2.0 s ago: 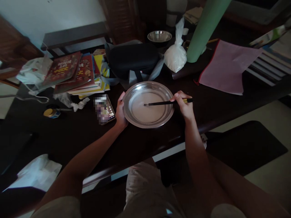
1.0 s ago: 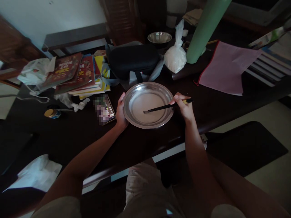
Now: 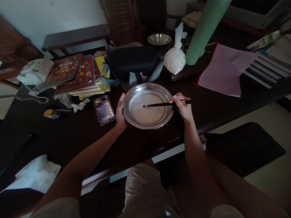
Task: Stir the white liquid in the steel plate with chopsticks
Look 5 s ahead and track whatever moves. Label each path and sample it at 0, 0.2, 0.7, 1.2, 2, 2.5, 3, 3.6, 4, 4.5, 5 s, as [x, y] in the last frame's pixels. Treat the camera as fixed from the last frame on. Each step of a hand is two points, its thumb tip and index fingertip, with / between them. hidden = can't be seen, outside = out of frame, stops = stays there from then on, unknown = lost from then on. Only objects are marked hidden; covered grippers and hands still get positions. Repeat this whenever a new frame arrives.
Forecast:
left hand: [123, 101]/[125, 95] [122, 101]/[125, 95] [123, 101]/[124, 95] [123, 101]/[123, 94] [122, 100]/[125, 94] [117, 98]/[126, 94] unknown

